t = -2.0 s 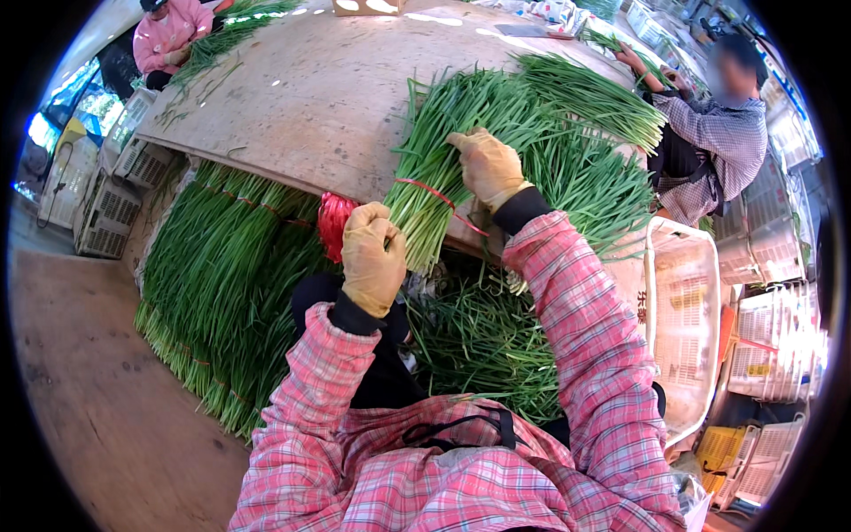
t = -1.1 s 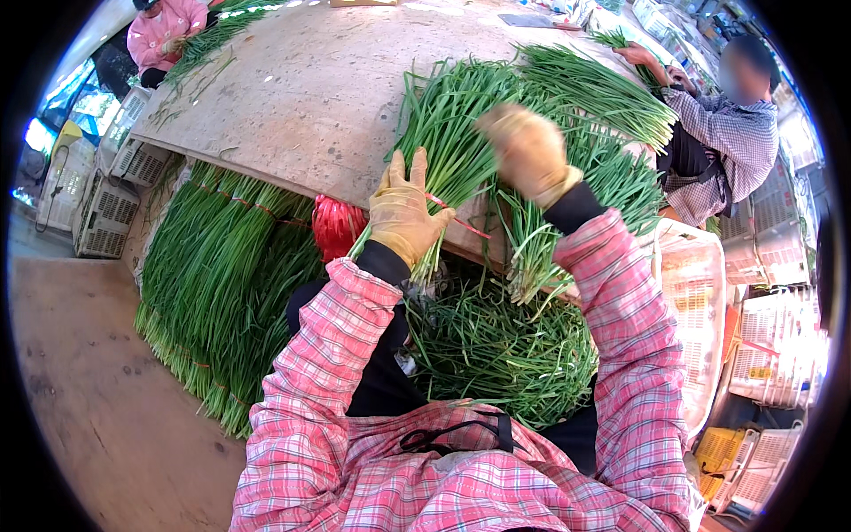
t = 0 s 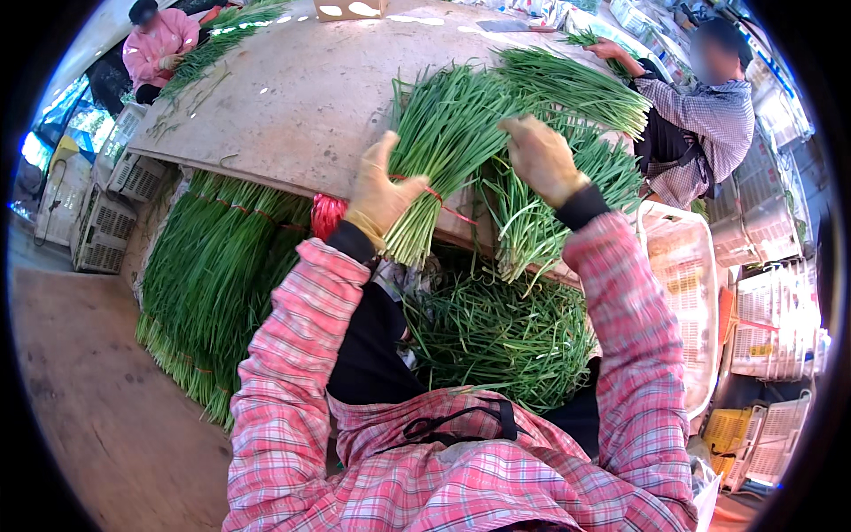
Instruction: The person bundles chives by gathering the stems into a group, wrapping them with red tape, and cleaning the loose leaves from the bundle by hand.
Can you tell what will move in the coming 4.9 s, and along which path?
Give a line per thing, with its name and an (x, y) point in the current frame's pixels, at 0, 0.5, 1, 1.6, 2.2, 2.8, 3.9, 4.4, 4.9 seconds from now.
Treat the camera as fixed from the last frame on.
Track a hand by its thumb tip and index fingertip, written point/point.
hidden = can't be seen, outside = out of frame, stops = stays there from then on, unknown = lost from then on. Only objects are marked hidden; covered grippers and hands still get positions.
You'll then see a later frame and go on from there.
chive bundle tied with red tape: (439, 146) (449, 155) (440, 153) (431, 152) (439, 152) (438, 156) (446, 148) (437, 71) (437, 76)
left hand: (427, 182)/(395, 138) (421, 92)/(427, 89) (415, 193)/(387, 171) (406, 190)/(389, 175) (408, 188)/(397, 181) (407, 189)/(404, 185) (428, 173)/(431, 175) (413, 135)/(409, 94) (411, 129)/(420, 109)
right hand: (514, 144)/(506, 135) (447, 213)/(453, 213) (438, 212)/(446, 193) (424, 211)/(422, 210) (418, 249)/(428, 240) (421, 299)/(432, 291) (441, 184)/(444, 196) (432, 158)/(441, 121) (429, 176)/(438, 148)

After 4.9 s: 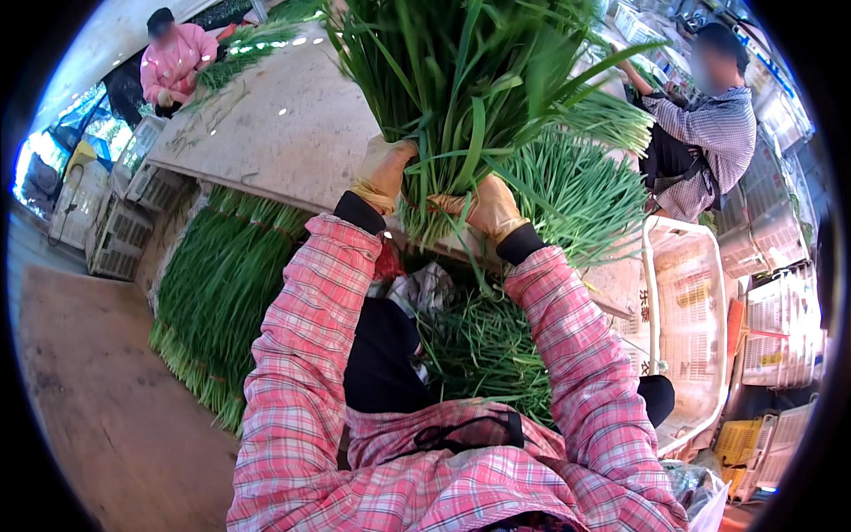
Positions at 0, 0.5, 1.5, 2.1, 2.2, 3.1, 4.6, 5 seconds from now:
chive bundle tied with red tape: (449, 106) (456, 165) (444, 157) (452, 166) (456, 164) (435, 155) (420, 170) (322, 196)
left hand: (426, 156)/(434, 137) (423, 152)/(408, 147) (413, 229)/(374, 175) (412, 215)/(386, 169) (409, 206)/(391, 158) (401, 219)/(365, 166) (350, 220)/(350, 170) (266, 174)/(350, 102)
right hand: (443, 199)/(451, 173) (442, 206)/(443, 212) (422, 168)/(415, 183) (433, 206)/(425, 215) (430, 207)/(425, 220) (469, 250)/(467, 246) (478, 248)/(488, 197) (384, 256)/(415, 144)

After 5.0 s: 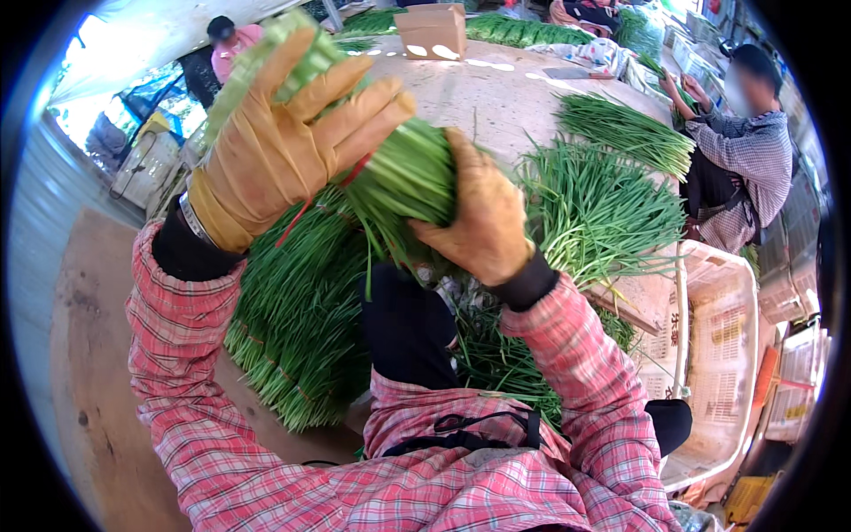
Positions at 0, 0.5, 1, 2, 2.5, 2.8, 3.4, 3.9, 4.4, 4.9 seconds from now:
chive bundle tied with red tape: (379, 153) (508, 262) (428, 302) (408, 309) (399, 306) (403, 312) (403, 303) (409, 309) hidden hidden
left hand: (341, 129)/(401, 81) (524, 308)/(517, 232) (344, 285)/(366, 262) (335, 309)/(352, 284) (336, 313)/(358, 286) (344, 317)/(364, 288) (349, 315)/(365, 289) (341, 294)/(365, 276) unknown
right hand: (423, 217)/(454, 128) (526, 310)/(572, 248) (542, 373)/(545, 357) (515, 371)/(508, 362) (468, 354)/(461, 346) (526, 352)/(529, 340) (467, 357)/(461, 343) (517, 345)/(508, 342) (489, 404)/(490, 388) (583, 378)/(588, 366)

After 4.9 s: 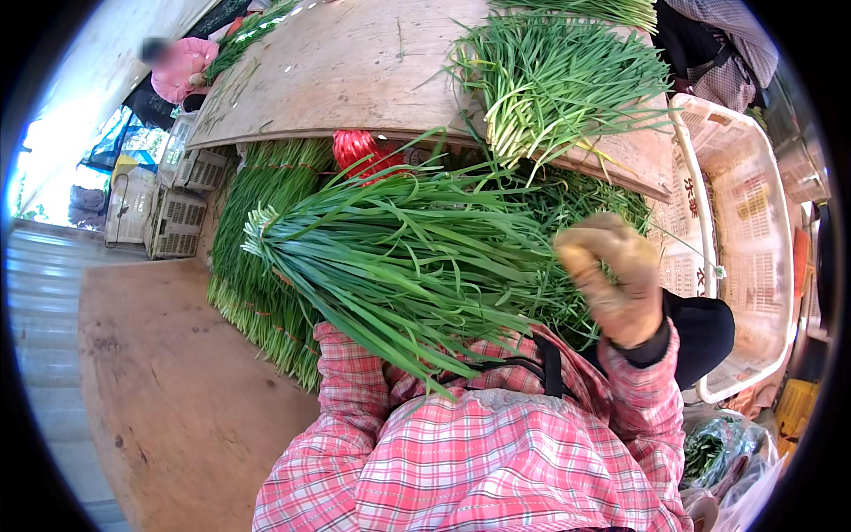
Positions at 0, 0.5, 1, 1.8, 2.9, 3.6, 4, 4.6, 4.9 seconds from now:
chive bundle tied with red tape: hidden hidden hidden hidden (393, 275) (377, 245) (398, 215) (396, 207) (391, 212)
right hand: (557, 257)/(564, 241) (469, 298)/(477, 298) (475, 196)/(476, 190) (454, 310)/(460, 297) (598, 250)/(602, 241) (508, 202)/(513, 207) (585, 188)/(588, 183) (528, 214)/(527, 212) (565, 212)/(566, 203)

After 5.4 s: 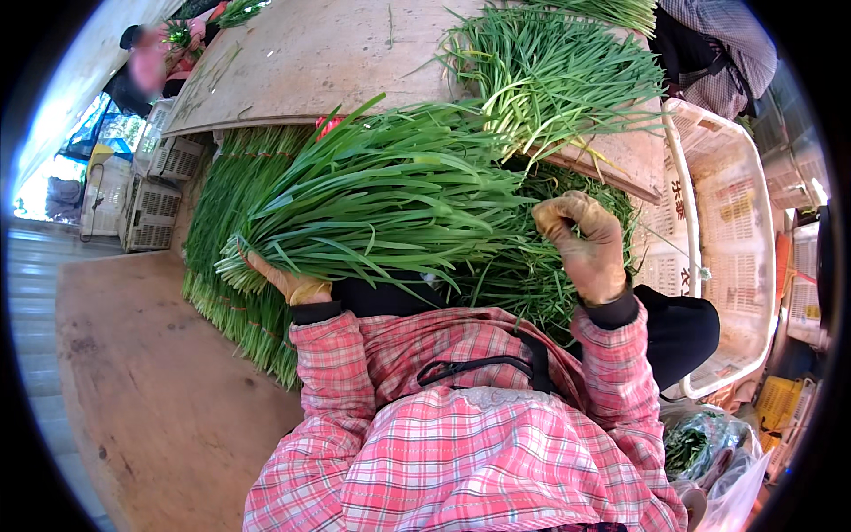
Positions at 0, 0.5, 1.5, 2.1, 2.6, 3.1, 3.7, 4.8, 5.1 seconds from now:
chive bundle tied with red tape: (372, 202) (360, 210) (359, 216) (370, 215) (363, 217) (370, 222) (369, 219) (368, 239) (369, 241)
left hand: (268, 239)/(263, 225) (256, 246)/(266, 220) (256, 254)/(277, 213) (303, 234)/(265, 218) (310, 238)/(258, 226) (286, 239)/(253, 223) (317, 246)/(257, 234) (300, 254)/(254, 259) (315, 258)/(275, 259)
right hand: (537, 221)/(542, 211) (479, 175)/(477, 143) (385, 308)/(374, 262) (426, 299)/(418, 262) (434, 234)/(432, 222) (465, 273)/(459, 267) (388, 314)/(378, 262) (495, 249)/(501, 245) (542, 252)/(545, 232)

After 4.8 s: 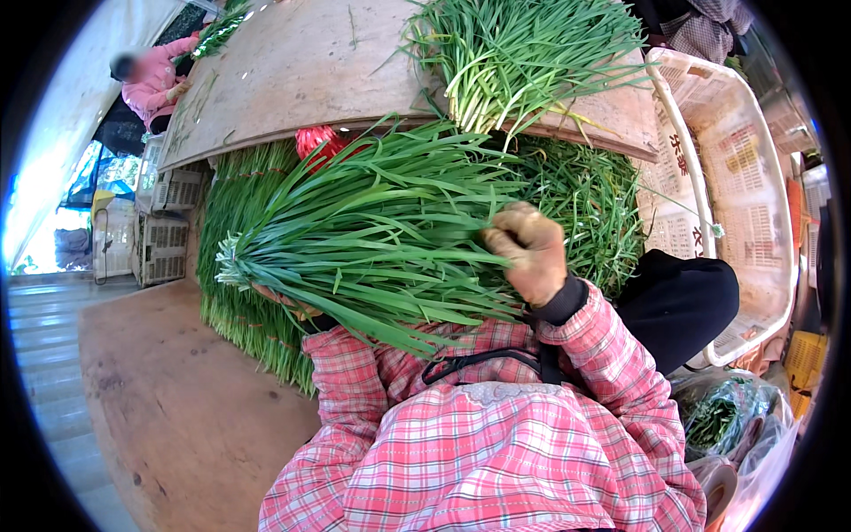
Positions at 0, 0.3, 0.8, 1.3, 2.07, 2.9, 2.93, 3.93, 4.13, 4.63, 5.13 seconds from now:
chive bundle tied with red tape: (366, 239) (367, 242) (361, 237) (360, 241) (356, 247) (349, 268) (350, 268) (328, 306) (324, 303) (344, 247) (351, 207)
left hand: (301, 263)/(257, 275) (317, 265)/(277, 272) (302, 272)/(260, 282) (312, 270)/(262, 279) (306, 281)/(262, 272) (253, 262)/(261, 211) (253, 262)/(261, 211) (258, 284)/(266, 230) (257, 280)/(273, 223) (288, 247)/(314, 205) (363, 250)/(360, 176)
right hand: (485, 235)/(490, 230) (532, 233)/(529, 212) (456, 233)/(449, 215) (476, 230)/(472, 224) (376, 332)/(352, 287) (541, 270)/(542, 266) (538, 267)/(538, 262) (577, 224)/(578, 209) (488, 277)/(475, 200) (552, 271)/(558, 254) (400, 232)/(396, 148)

